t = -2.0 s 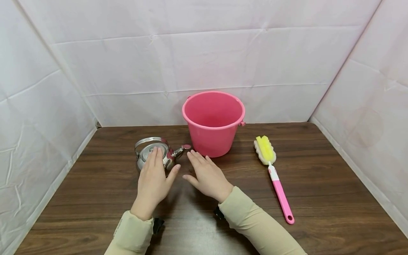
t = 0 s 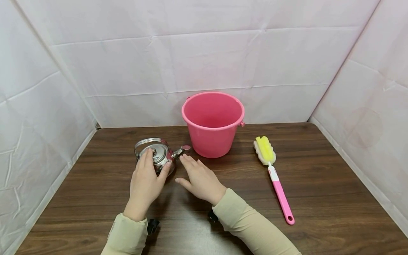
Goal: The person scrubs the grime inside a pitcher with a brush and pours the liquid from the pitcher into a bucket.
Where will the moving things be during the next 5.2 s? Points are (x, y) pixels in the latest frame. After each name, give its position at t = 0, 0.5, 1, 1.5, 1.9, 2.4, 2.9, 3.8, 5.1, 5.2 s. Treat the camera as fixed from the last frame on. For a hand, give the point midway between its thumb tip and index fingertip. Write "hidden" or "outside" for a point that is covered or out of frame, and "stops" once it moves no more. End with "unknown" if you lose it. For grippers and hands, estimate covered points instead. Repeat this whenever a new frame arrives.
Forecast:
left hand: (163, 155) (161, 155) (159, 155) (155, 155) (153, 155) (151, 155) (146, 156) (140, 154) stops

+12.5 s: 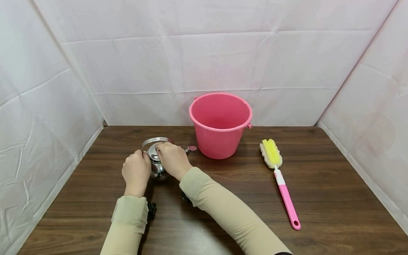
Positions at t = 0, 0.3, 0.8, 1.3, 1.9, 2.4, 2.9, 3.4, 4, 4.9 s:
round steel teapot lid with knob: (158, 152) (158, 151) (158, 152) (158, 152) (158, 153) (159, 155) (162, 157) (166, 160) (175, 162) (193, 159)
right hand: (160, 149) (160, 149) (160, 149) (160, 149) (160, 151) (162, 153) (165, 155) (169, 157) (177, 159) (196, 157)

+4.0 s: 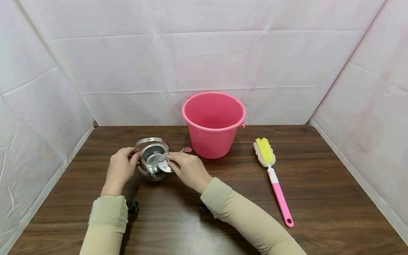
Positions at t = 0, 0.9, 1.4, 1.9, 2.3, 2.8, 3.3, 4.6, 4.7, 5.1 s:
round steel teapot lid with knob: (168, 162) (187, 159) (189, 160) (194, 160) (200, 159) (208, 161) (212, 162) (220, 164) (220, 165) (222, 166)
right hand: (170, 159) (190, 158) (192, 158) (196, 157) (202, 157) (210, 157) (213, 159) (221, 161) stops

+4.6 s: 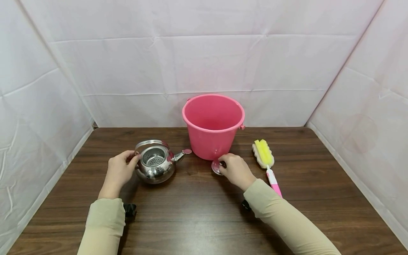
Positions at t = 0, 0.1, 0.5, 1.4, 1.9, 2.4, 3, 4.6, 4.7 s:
right hand: (220, 162) (221, 163) (222, 163) (224, 167) (223, 166) (217, 160) (214, 160) (206, 162) (205, 162)

